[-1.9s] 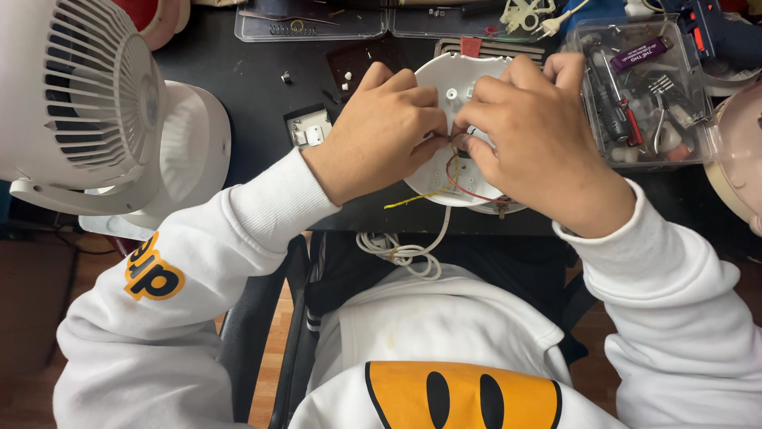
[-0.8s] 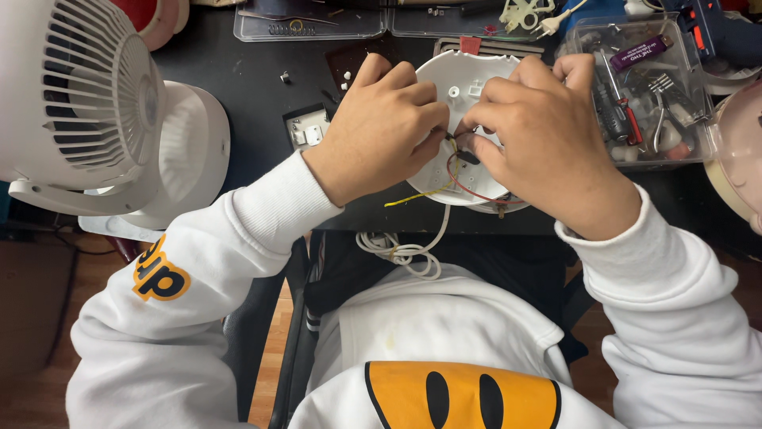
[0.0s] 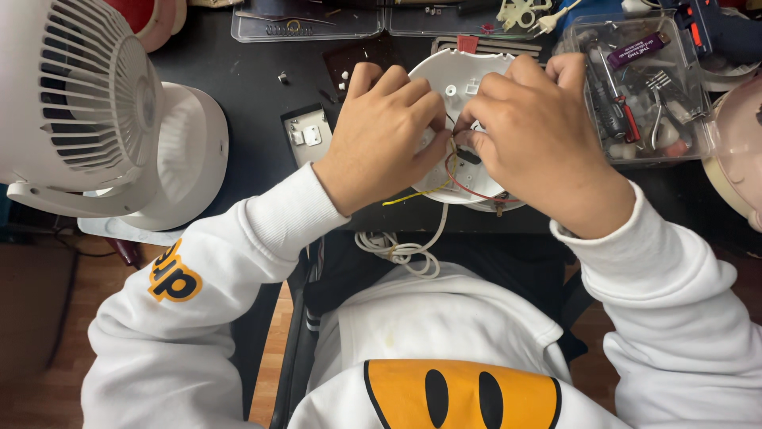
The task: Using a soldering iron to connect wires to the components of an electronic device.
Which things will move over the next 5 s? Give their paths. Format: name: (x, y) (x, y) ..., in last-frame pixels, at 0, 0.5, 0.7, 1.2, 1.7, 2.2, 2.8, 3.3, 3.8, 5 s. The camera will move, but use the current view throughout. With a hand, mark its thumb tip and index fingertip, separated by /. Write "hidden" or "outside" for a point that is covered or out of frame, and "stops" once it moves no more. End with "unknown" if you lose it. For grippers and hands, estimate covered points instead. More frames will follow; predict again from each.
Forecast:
left hand: (446, 121)/(428, 127) (460, 143)/(446, 134) (471, 140)/(451, 134) (455, 141)/(442, 138) (449, 133)/(439, 133) (443, 127)/(440, 134) (446, 133)/(453, 130) (441, 134)/(457, 127) (447, 133)/(460, 111) (457, 139)/(466, 94)

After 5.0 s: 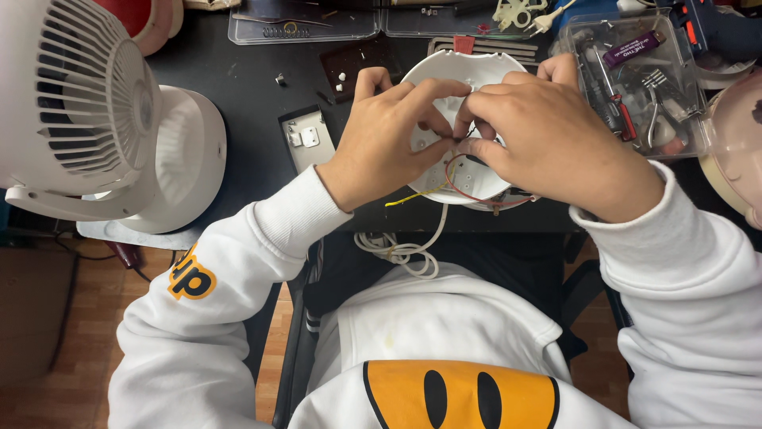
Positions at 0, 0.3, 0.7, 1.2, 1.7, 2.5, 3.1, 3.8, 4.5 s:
left hand: (453, 138)/(461, 93) (453, 139)/(462, 95) (447, 137)/(458, 98) (449, 135)/(457, 96) (448, 129)/(445, 109) (454, 127)/(440, 130) (448, 133)/(450, 131) (450, 131)/(440, 134) (449, 127)/(441, 133)
right hand: (475, 139)/(467, 140) (469, 146)/(469, 141) (465, 143)/(472, 136) (467, 139)/(474, 134) (477, 137)/(470, 138) (475, 131)/(474, 132) (466, 137)/(468, 121) (464, 131)/(465, 131) (465, 132)/(470, 136)

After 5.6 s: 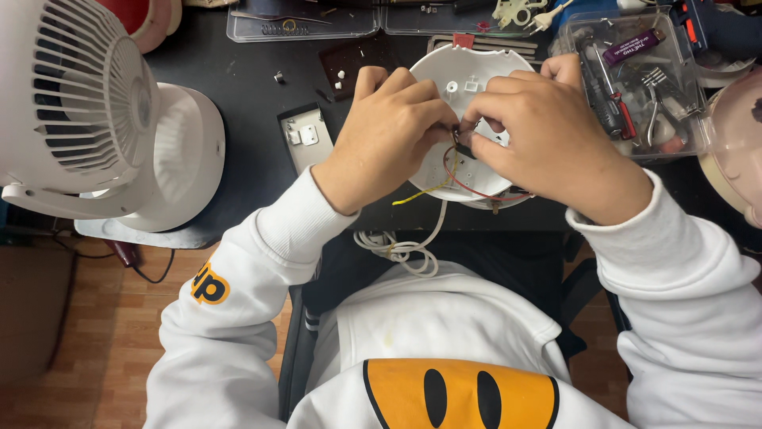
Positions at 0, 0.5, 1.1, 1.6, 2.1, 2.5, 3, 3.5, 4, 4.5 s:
left hand: (448, 129)/(449, 128) (452, 132)/(448, 129) (459, 127)/(447, 125) (461, 126)/(448, 124) (462, 127)/(450, 124) (459, 126)/(448, 123) (468, 133)/(454, 123) stops
right hand: (470, 134)/(473, 136) (471, 134)/(474, 135) (492, 124)/(469, 138) (480, 120)/(472, 116) (471, 129)/(473, 125) (476, 127)/(474, 128) (479, 124)/(477, 121) (480, 125)/(478, 124) stops

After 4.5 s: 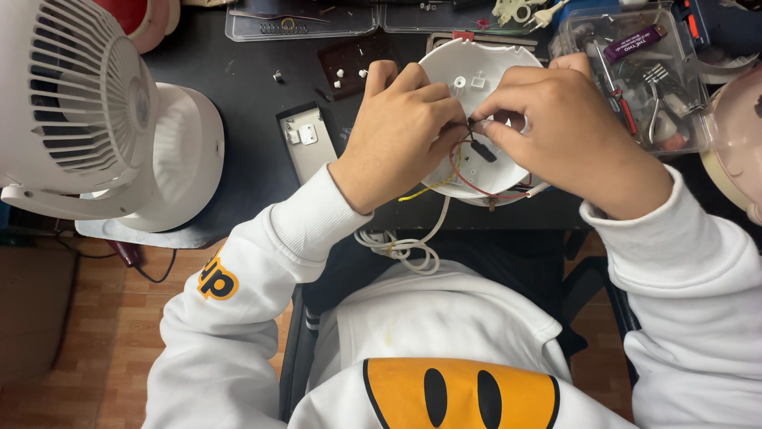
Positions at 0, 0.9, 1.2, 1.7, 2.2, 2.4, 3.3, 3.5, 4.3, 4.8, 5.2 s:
white round plastic housing: (477, 118) (479, 117) (479, 117) (478, 118) (482, 114) (477, 115) (464, 116) stops
bundle of red, yellow and black wires: (460, 155) (460, 154) (460, 154) (460, 153) (468, 149) (469, 149) (455, 149) (450, 150) (441, 160) stops
small piece of black electrical tape: hidden (473, 120) (473, 119) (473, 116) (487, 104) (488, 104) (525, 94) (526, 96) (498, 132) (494, 123) (499, 129)
left hand: (466, 128)/(452, 123) (468, 126)/(453, 123) (465, 123)/(452, 125) (467, 123)/(456, 126) (490, 121)/(473, 125) (486, 118)/(473, 124) (473, 116)/(464, 122) (466, 113)/(468, 97) (495, 144)/(494, 132) (490, 134)/(483, 117) (498, 140)/(493, 105)
right hand: (482, 126)/(477, 126) (484, 120)/(480, 124) (486, 118)/(478, 119) (484, 115)/(481, 120) (493, 103)/(503, 109) (492, 98)/(503, 105) (535, 77)/(528, 85) (537, 86)/(533, 88) (491, 133)/(520, 133) (504, 130)/(524, 124) (495, 122)/(508, 119)

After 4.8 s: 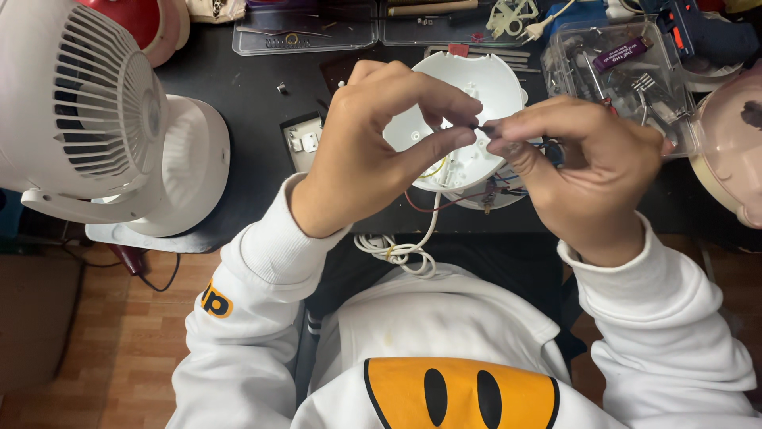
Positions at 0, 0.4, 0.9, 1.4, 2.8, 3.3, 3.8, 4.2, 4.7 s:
short thin piece of wire: hidden hidden hidden hidden hidden hidden hidden (676, 110) (626, 117)
left hand: (480, 138)/(473, 122) (488, 143)/(482, 111) (476, 125)/(475, 85) (481, 137)/(481, 62) (300, 9)/(343, 0) (321, 7)/(353, 15) (302, 86)/(311, 78) (321, 109)/(317, 102) (298, 80)/(298, 91)
right hand: (493, 134)/(512, 128) (485, 127)/(498, 124) (488, 124)/(486, 117) (483, 118)/(475, 130) (719, 44)/(657, 87) unknown

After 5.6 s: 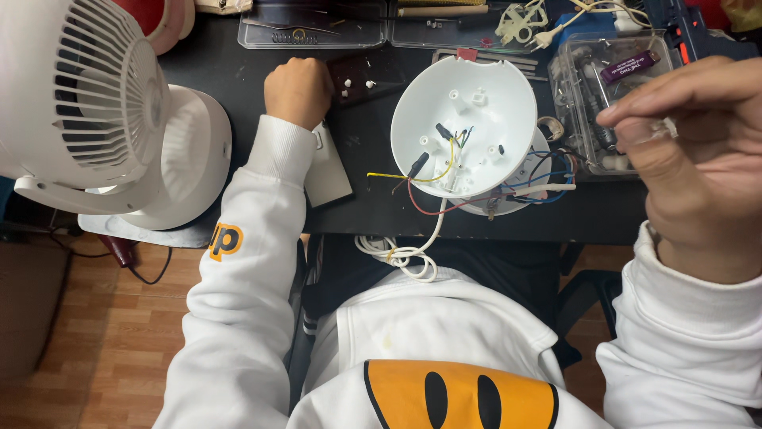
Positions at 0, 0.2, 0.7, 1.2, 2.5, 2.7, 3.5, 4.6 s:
short thin piece of wire: (614, 135) (611, 134) (604, 133) hidden (495, 133) (492, 133) (487, 133) (493, 120)
left hand: (315, 87)/(319, 93) (310, 90)/(320, 94) (301, 94)/(315, 93) (329, 59)/(341, 42) (486, 140)/(473, 137) (476, 142)/(461, 136) (434, 159)/(449, 140) (434, 130)/(474, 98)
right hand: (621, 112)/(653, 103) (617, 112)/(651, 103) (608, 115)/(645, 106) (550, 126)/(568, 117) (508, 130)/(518, 130) (502, 132)/(513, 129) (500, 128)/(509, 127) (509, 116)/(516, 114)

